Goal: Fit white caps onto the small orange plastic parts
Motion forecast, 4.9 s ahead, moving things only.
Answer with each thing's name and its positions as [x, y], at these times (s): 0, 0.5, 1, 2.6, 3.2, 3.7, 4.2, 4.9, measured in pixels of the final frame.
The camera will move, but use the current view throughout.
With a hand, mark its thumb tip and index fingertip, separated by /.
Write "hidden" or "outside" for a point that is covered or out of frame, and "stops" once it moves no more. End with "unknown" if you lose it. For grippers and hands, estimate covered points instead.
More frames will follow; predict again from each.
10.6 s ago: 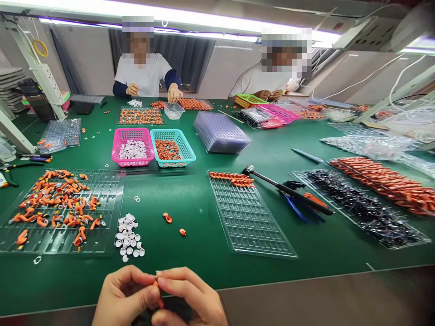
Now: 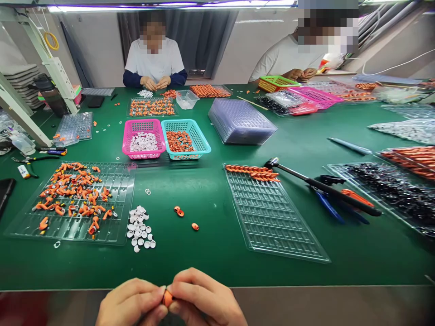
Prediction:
small orange plastic part: [167, 298] [167, 303] [168, 313] [177, 278] [224, 209] [248, 174] stops
small orange plastic part: [108, 214] [108, 214] [108, 214] [108, 214] [108, 214] [108, 214] [108, 214] [150, 247]
right hand: [174, 305]/[164, 298] [174, 312]/[164, 303] [170, 324]/[167, 321] [186, 270]/[175, 272] [240, 170]/[240, 163] [232, 189]/[225, 188] [189, 246]/[178, 249] [163, 276]/[165, 259]

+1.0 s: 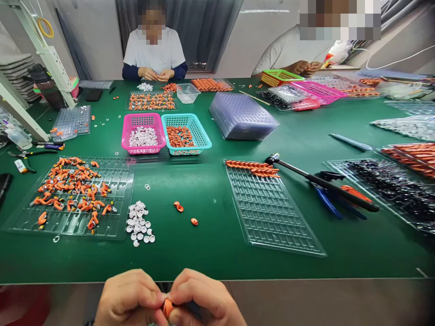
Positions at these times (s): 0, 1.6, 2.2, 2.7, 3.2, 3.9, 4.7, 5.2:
small orange plastic part: [167, 308] [177, 272] [224, 204] [249, 169] stops
small orange plastic part: [107, 209] [107, 209] [107, 209] [107, 209] [107, 209] [149, 242] [172, 255] [178, 260]
left hand: [171, 313]/[168, 316] [169, 280]/[175, 279] unknown
right hand: [169, 317]/[166, 313] [185, 265]/[174, 266] [240, 165]/[240, 158] [231, 184]/[225, 183] [188, 240]/[177, 243] [162, 270]/[165, 253] [165, 263]/[171, 257] [177, 257]/[168, 259]

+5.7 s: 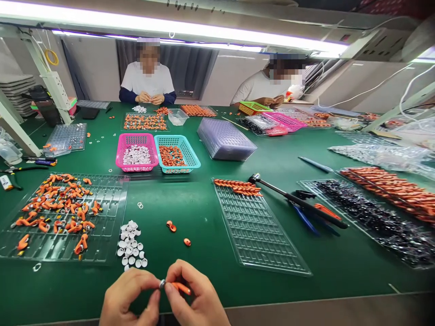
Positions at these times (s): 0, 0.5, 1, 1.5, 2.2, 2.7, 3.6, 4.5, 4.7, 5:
small orange plastic part: [178, 287] [177, 287] [175, 285] [183, 291] [188, 284] [183, 289] [175, 295] [175, 299] [169, 296] [161, 291]
round white cap: [138, 264] [138, 264] [138, 264] [138, 264] [137, 262] [156, 283] [157, 293] [156, 298] [156, 299] [155, 289]
right hand: [168, 284]/[169, 293] [159, 279]/[168, 290] [161, 281]/[165, 290] [178, 285]/[182, 292] [170, 280]/[178, 290] [167, 287]/[174, 296] [163, 297]/[169, 302] [163, 306]/[166, 302] [165, 309]/[160, 298] [160, 298]/[158, 293]

